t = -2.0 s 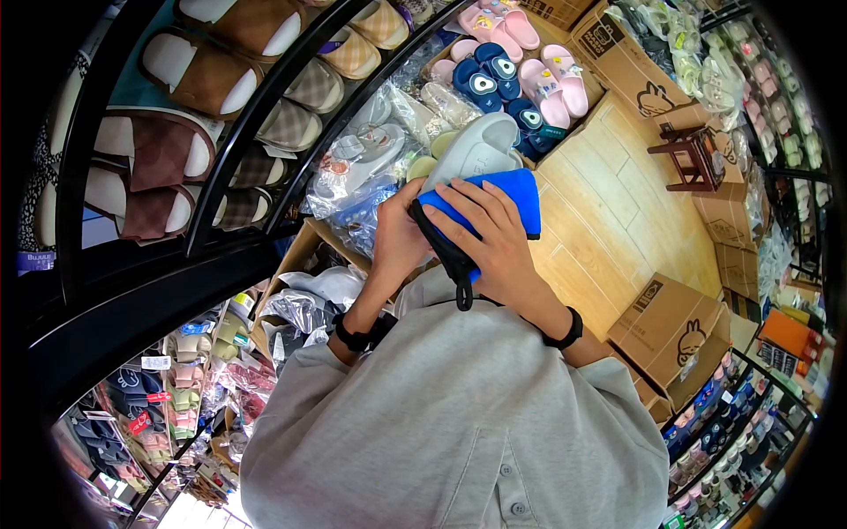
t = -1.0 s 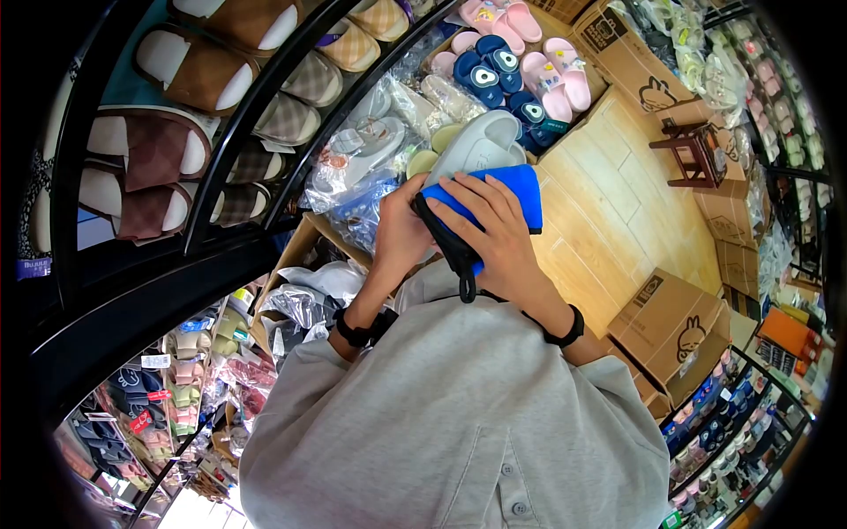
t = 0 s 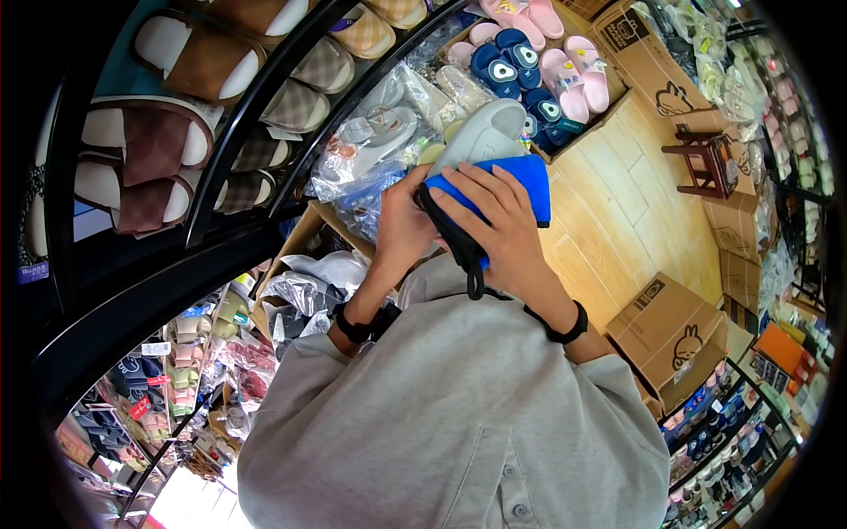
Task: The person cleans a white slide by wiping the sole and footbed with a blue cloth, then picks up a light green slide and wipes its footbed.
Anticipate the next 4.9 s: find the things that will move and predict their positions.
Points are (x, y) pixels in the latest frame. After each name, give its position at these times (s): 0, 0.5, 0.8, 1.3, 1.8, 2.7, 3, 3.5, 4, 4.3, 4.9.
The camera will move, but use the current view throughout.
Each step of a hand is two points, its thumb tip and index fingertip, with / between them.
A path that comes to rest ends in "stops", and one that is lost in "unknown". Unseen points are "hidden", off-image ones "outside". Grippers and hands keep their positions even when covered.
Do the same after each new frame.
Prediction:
white-grey slide: (472, 153) (468, 153) (470, 156) (478, 168) (474, 190) (492, 194) (498, 202) stops
blue cloth with black trim: (490, 202) (487, 207) (497, 202) (512, 201) (510, 203) (512, 235) (527, 236) (521, 240) (522, 239) (529, 238) (518, 237)
left hand: (450, 197)/(445, 175) (446, 199)/(441, 171) (445, 206)/(443, 173) (450, 214)/(447, 176) (443, 228)/(439, 200) (451, 244)/(452, 209) (455, 243)/(458, 209) (462, 246)/(466, 204) stops
right hand: (453, 240)/(433, 186) (451, 249)/(426, 205) (456, 246)/(438, 199) (480, 226)/(456, 178) (459, 224)/(454, 176) (473, 262)/(440, 236) (486, 260)/(459, 230) (484, 269)/(450, 247) (487, 269)/(453, 244) (495, 263)/(462, 236) (469, 270)/(455, 239)

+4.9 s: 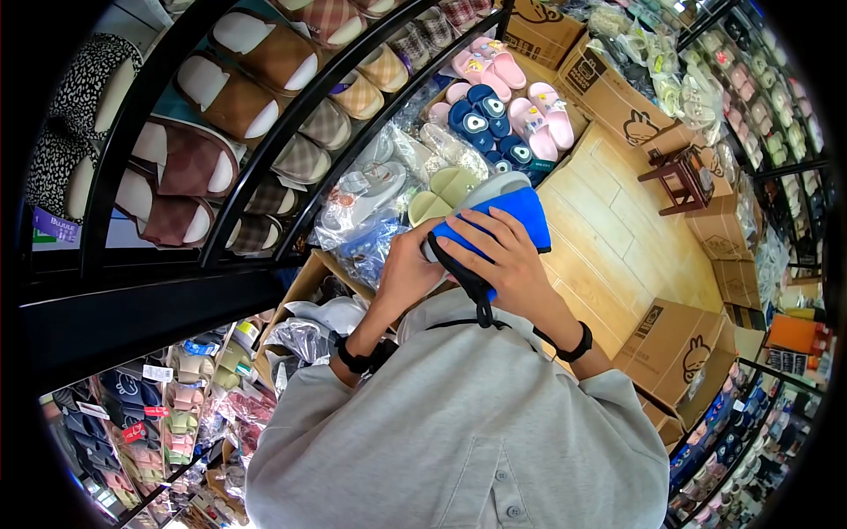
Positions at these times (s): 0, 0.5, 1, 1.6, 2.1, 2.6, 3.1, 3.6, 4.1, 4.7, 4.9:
blue cloth with black trim: (492, 234) (490, 236) (485, 232) (485, 228) (484, 230) (481, 235) (478, 223) (482, 227) (486, 230) (485, 236) (481, 235)
left hand: (449, 253)/(450, 218) (449, 254)/(451, 219) (445, 253)/(447, 218) (445, 251)/(446, 217) (449, 256)/(448, 221) (451, 262)/(446, 236) (445, 250)/(442, 223) (452, 250)/(451, 223) (453, 257)/(451, 227) (456, 265)/(453, 235) (450, 262)/(449, 239)

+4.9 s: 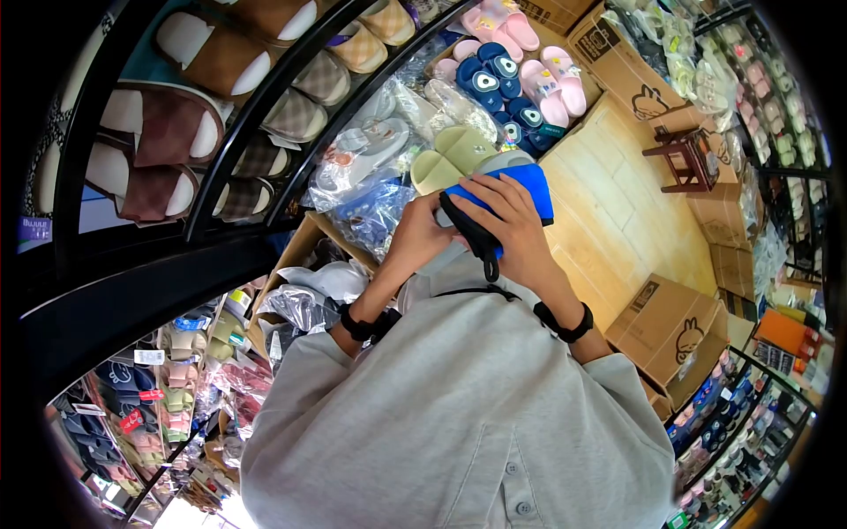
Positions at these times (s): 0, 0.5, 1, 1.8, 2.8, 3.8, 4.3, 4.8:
white-grey slide: (487, 185) (460, 174) (467, 170) (476, 175) (478, 186) (465, 173) (447, 172) (450, 159)
blue cloth with black trim: (499, 204) (472, 191) (480, 188) (508, 187) (522, 202) (505, 193) (475, 187) (483, 165)
left hand: (460, 230)/(459, 205) (440, 224)/(434, 196) (443, 216)/(437, 184) (447, 213)/(449, 181) (450, 225)/(452, 193) (440, 220)/(436, 185) (425, 217)/(416, 182) (427, 207)/(421, 173)
right hand: (464, 233)/(454, 195) (447, 228)/(420, 192) (454, 225)/(428, 182) (468, 227)/(455, 176) (482, 246)/(470, 199) (467, 240)/(447, 194) (450, 238)/(415, 202) (452, 212)/(423, 169)

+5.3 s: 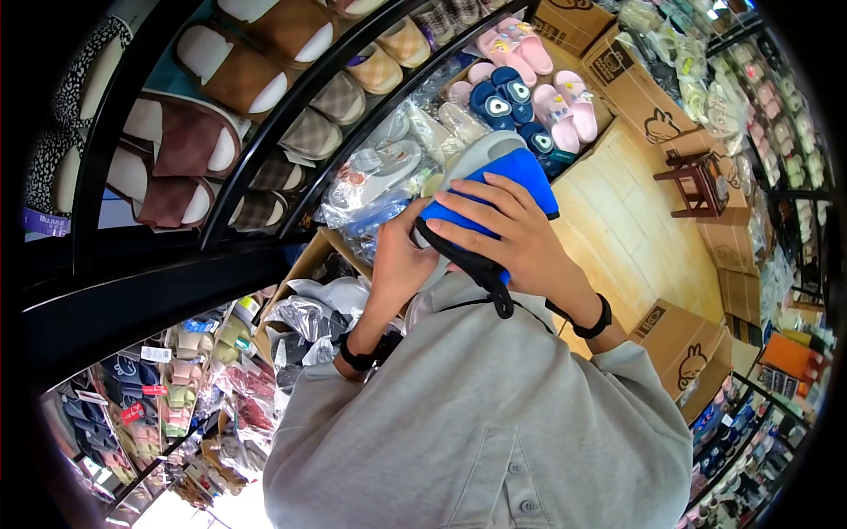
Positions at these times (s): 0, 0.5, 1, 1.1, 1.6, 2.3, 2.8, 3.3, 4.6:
white-grey slide: (472, 186) (479, 186) (472, 186) (472, 186) (479, 189) (479, 193) (483, 200) (480, 202) (475, 206)
blue cloth with black trim: (491, 209) (507, 211) (497, 212) (494, 213) (503, 212) (504, 214) (508, 223) (504, 224) (495, 227)
left hand: (437, 231)/(440, 199) (451, 233)/(449, 201) (446, 236)/(441, 202) (447, 234)/(442, 202) (452, 235)/(450, 204) (453, 239)/(450, 207) (460, 242)/(457, 213) (458, 244)/(453, 215) (455, 246)/(452, 217)
right hand: (471, 254)/(430, 222) (469, 252)/(444, 215) (457, 256)/(431, 216) (457, 257)/(429, 220) (466, 255)/(442, 215) (472, 255)/(445, 216) (477, 258)/(456, 217) (472, 261)/(453, 219) (462, 263)/(446, 220)

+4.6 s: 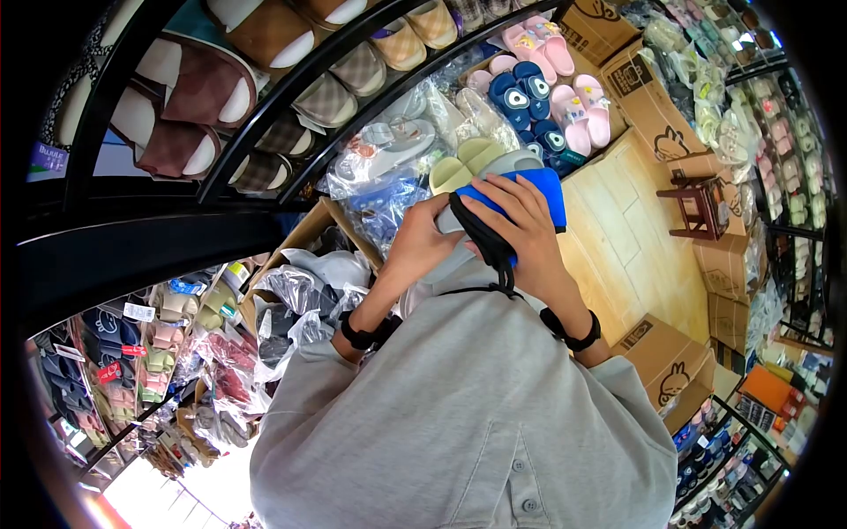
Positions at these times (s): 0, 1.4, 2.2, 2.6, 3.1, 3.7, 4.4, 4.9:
white-grey slide: (488, 189) (492, 182) (487, 169) (492, 172) (492, 169) (492, 169) (498, 174) (500, 179)
blue cloth with black trim: (511, 209) (512, 189) (507, 171) (514, 178) (518, 175) (515, 176) (520, 187) (518, 192)
left hand: (463, 227)/(464, 197) (472, 215)/(470, 187) (468, 200)/(466, 174) (470, 208)/(468, 179) (469, 202)/(469, 176) (464, 206)/(468, 176) (471, 213)/(476, 185) (472, 212)/(477, 184)
right hand: (471, 243)/(463, 195) (475, 215)/(473, 171) (470, 198)/(466, 154) (477, 204)/(473, 159) (483, 214)/(474, 167) (476, 209)/(469, 161) (482, 220)/(473, 177) (483, 228)/(470, 185)

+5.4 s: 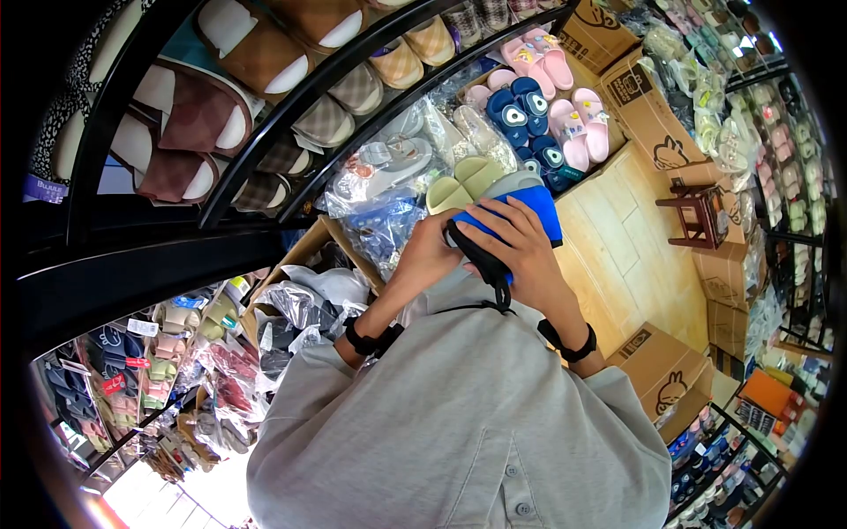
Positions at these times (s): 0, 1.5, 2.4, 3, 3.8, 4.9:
white-grey slide: (494, 208) (487, 203) (480, 194) (484, 203) (484, 208) (465, 195)
blue cloth with black trim: (507, 227) (495, 216) (492, 206) (493, 220) (492, 224) (471, 204)
left hand: (465, 242)/(473, 211) (465, 248)/(463, 208) (460, 238)/(459, 212) (465, 248)/(460, 225) (469, 261)/(460, 221) (452, 243)/(437, 224)
right hand: (473, 264)/(461, 223) (460, 246)/(452, 206) (458, 239)/(447, 198) (458, 250)/(448, 210) (455, 254)/(447, 216) (440, 239)/(426, 202)

